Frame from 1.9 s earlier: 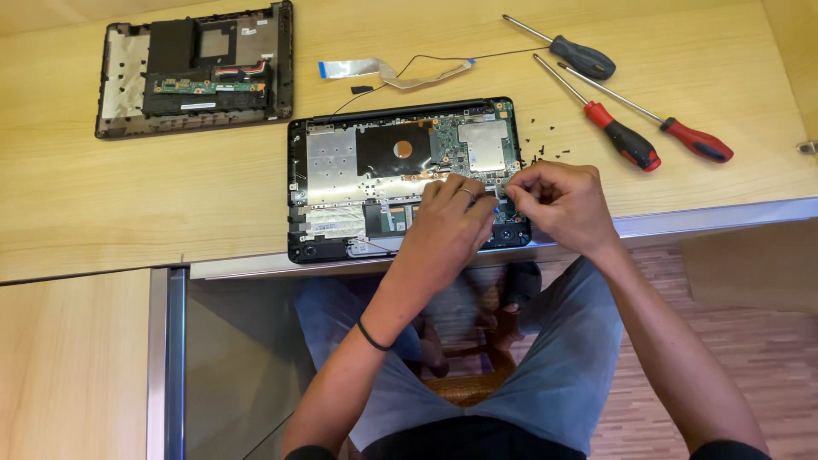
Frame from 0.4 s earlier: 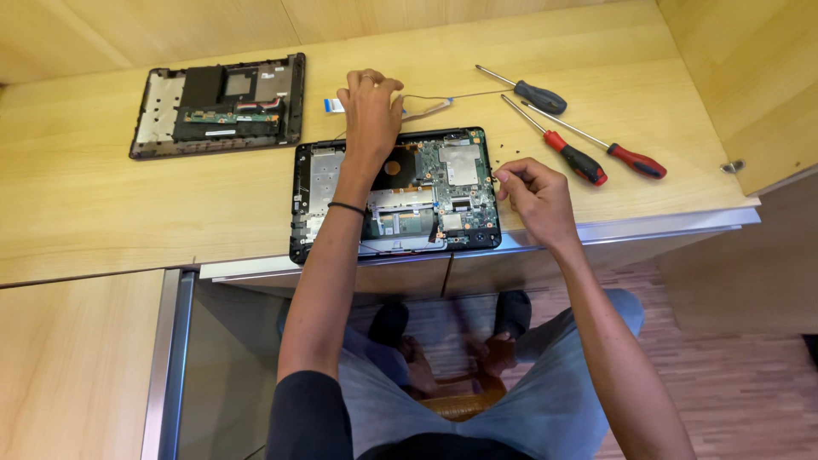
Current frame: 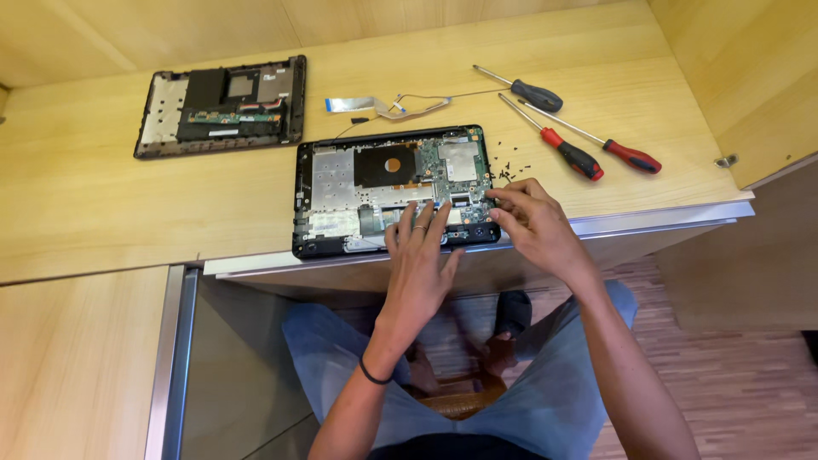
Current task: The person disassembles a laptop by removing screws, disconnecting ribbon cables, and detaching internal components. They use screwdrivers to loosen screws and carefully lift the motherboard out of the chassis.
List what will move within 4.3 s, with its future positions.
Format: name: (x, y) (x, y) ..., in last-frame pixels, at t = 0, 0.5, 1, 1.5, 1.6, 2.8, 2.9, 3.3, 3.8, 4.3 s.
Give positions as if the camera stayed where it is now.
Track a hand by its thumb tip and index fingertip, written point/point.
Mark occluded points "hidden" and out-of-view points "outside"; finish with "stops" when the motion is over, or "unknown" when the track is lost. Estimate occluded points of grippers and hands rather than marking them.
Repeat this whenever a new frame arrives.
left hand: (457, 252)/(449, 203) (434, 222)/(433, 195) (428, 223)/(432, 197) (433, 218)/(430, 197) (431, 213)/(429, 195) (419, 157)/(413, 153) (418, 158)/(412, 153) (416, 154)/(412, 152) (419, 154)/(415, 146) (415, 152)/(413, 141)
right hand: (495, 211)/(490, 192) (489, 216)/(485, 198) (489, 215)/(482, 198) (499, 203)/(496, 179) (500, 199)/(496, 177) (495, 177)/(492, 172) stops

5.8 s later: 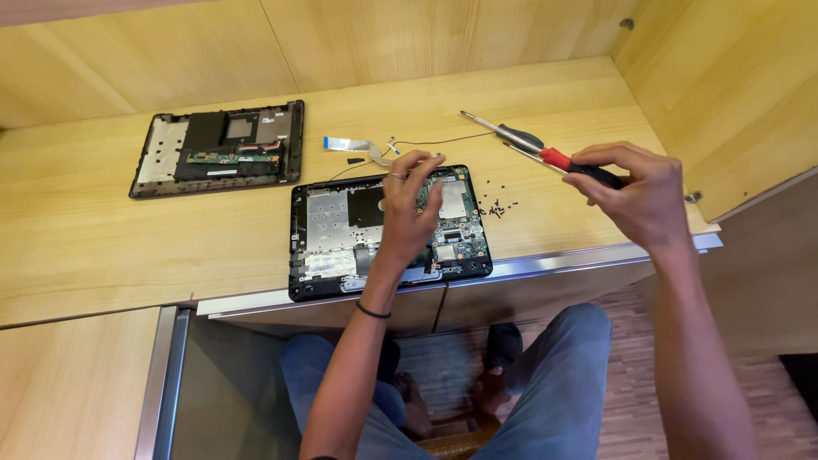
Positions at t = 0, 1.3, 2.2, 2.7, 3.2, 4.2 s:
black-handled screwdriver with red collar: (560, 161) (478, 173) (481, 182) (474, 176) (475, 175) (492, 160)
left hand: (440, 183)/(440, 157) (467, 215)/(473, 216) (473, 215)/(474, 216) (487, 204)/(453, 209) (486, 200)/(456, 206) (465, 220)/(463, 217)
right hand: (563, 179)/(573, 163) (471, 172)/(461, 135) (469, 183)/(495, 182) (441, 156)/(489, 153) (448, 164)/(483, 116) (492, 147)/(488, 124)

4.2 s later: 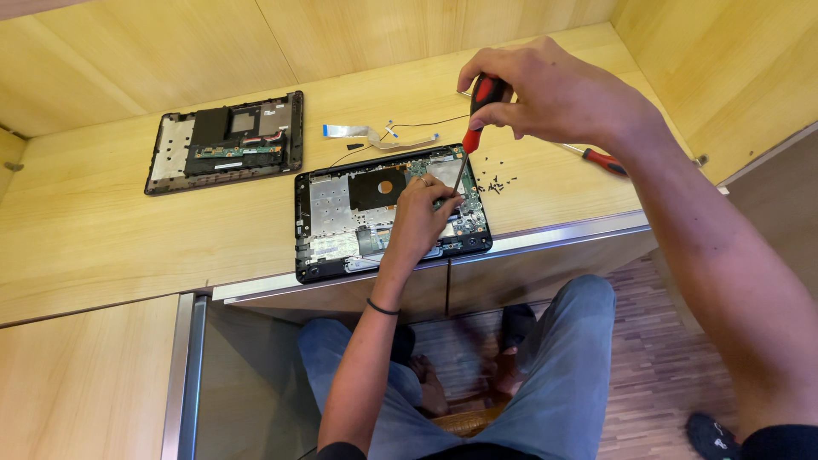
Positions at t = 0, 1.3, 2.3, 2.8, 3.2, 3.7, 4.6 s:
black-handled screwdriver with red collar: (473, 134) (566, 137) (543, 153) stops
green laptop motherboard: (454, 192) (454, 192) (454, 192) (445, 196) (449, 189) (436, 170) (432, 174)
left hand: (462, 200)/(460, 197) (465, 190)/(464, 190) (421, 198)/(414, 173) (413, 179)/(399, 158) (411, 167)/(408, 142) (390, 164)/(383, 136) (386, 168)/(377, 152)
right hand: (475, 122)/(470, 99) (581, 148)/(605, 140) (552, 175)/(567, 158) (448, 261)/(473, 191) (456, 259)/(477, 189) (457, 259)/(474, 195) (475, 219)/(479, 191)

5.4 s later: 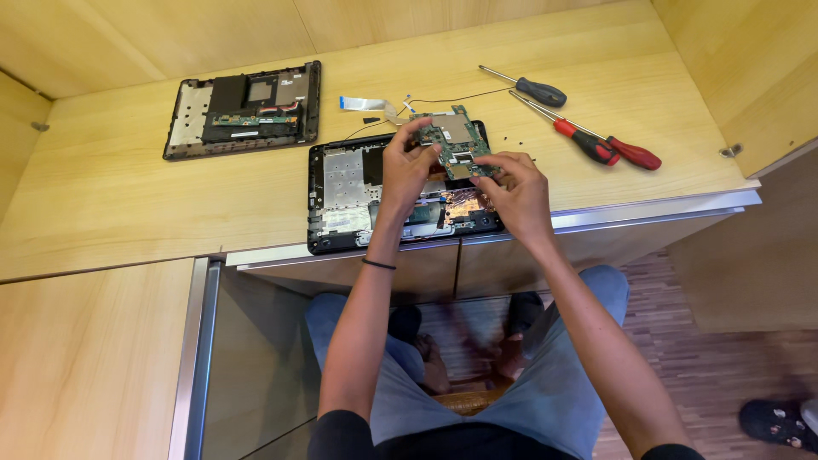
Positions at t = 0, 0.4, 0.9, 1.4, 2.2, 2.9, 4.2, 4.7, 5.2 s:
green laptop motherboard: (455, 142) (456, 143) (459, 141) (455, 147) (455, 142) (448, 129) (440, 119) stops
left hand: (440, 147)/(431, 116) (438, 157)/(423, 110) (438, 167)/(424, 107) (437, 169)/(426, 114) (436, 168)/(424, 114) (435, 159)/(418, 114) (431, 157)/(416, 117) stops
right hand: (480, 180)/(476, 159) (498, 188)/(474, 166) (462, 169)/(460, 163) (466, 171)/(471, 166) (462, 168)/(461, 163) (451, 167)/(462, 163) (451, 162)/(464, 155) (449, 165)/(464, 160) (448, 168)/(462, 163)

